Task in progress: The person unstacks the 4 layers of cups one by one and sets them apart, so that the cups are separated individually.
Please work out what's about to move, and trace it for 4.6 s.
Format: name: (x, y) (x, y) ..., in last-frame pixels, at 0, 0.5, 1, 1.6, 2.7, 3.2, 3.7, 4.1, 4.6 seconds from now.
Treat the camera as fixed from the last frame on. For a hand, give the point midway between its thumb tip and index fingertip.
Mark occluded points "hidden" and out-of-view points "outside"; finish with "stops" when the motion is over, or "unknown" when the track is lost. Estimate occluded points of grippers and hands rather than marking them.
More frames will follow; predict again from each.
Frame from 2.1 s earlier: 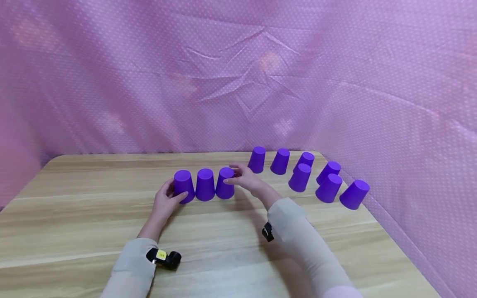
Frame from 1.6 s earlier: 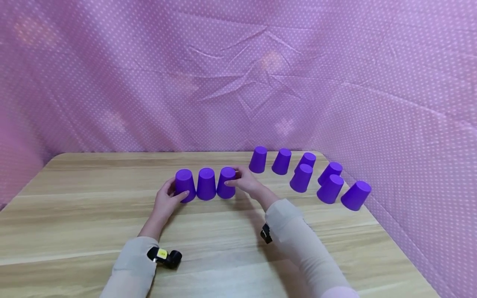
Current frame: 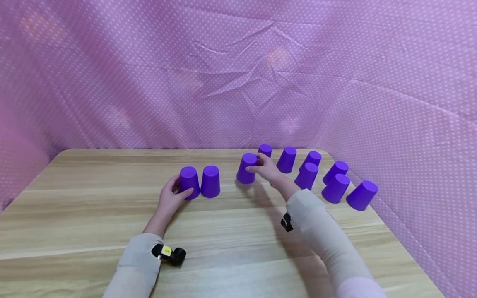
purple plastic cup: (247, 169) (242, 160) (241, 155) (235, 154) (234, 158) stops
right hand: (246, 162) (241, 154) (239, 149) (234, 148) (233, 152) (235, 150) (235, 145) (235, 144) (225, 161)

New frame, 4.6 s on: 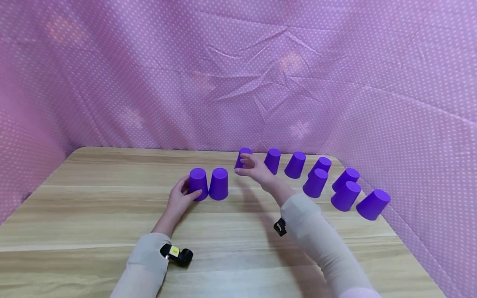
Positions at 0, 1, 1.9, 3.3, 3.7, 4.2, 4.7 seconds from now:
purple plastic cup: (218, 184) (219, 183) (229, 179) (275, 172) (283, 174) (289, 177) (289, 177)
right hand: (235, 163) (215, 180) (227, 174) (274, 167) (282, 169) (287, 172) (287, 173)

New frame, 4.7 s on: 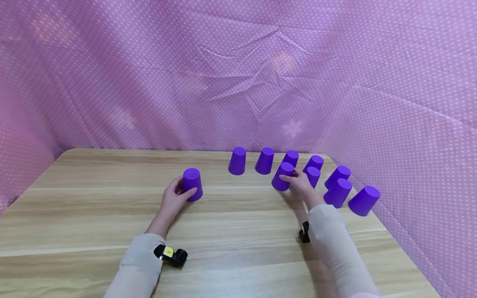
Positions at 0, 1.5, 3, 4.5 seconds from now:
purple plastic cup: (192, 185) (200, 175) (251, 169) hidden
left hand: (187, 182) (195, 171) (247, 165) unknown

